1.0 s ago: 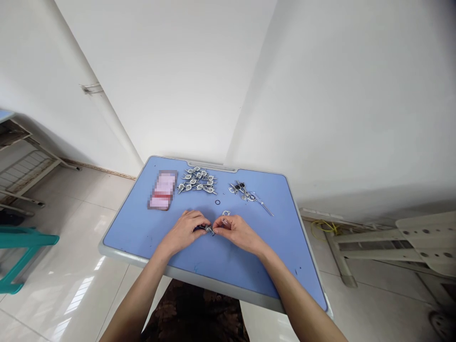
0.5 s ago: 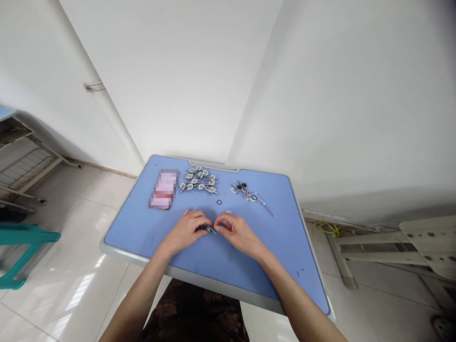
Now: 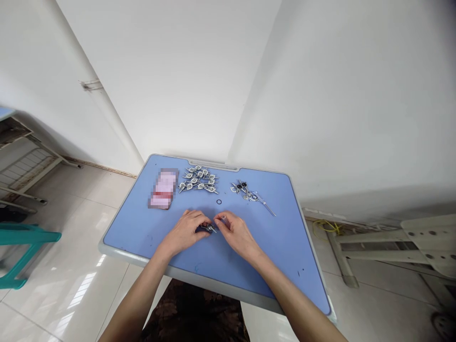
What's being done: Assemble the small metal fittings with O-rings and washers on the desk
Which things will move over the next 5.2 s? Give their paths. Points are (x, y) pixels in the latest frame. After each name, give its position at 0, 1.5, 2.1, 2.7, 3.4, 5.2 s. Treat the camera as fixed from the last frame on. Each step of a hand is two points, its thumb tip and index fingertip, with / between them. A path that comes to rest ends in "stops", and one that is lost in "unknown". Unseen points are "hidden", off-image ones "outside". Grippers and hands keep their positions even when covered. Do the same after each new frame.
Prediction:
thin metal tool: (266, 206) (266, 206) (266, 206) (266, 215) (265, 226) (262, 224)
left hand: (208, 231)/(211, 228) (208, 230)/(211, 228) (208, 228)/(211, 223) (208, 220)/(210, 221) (207, 215)/(207, 217) unknown
right hand: (217, 220)/(215, 224) (221, 228)/(218, 233) (234, 209)/(232, 212) (242, 201)/(241, 201) (251, 199)/(247, 199) (249, 197)/(246, 199)

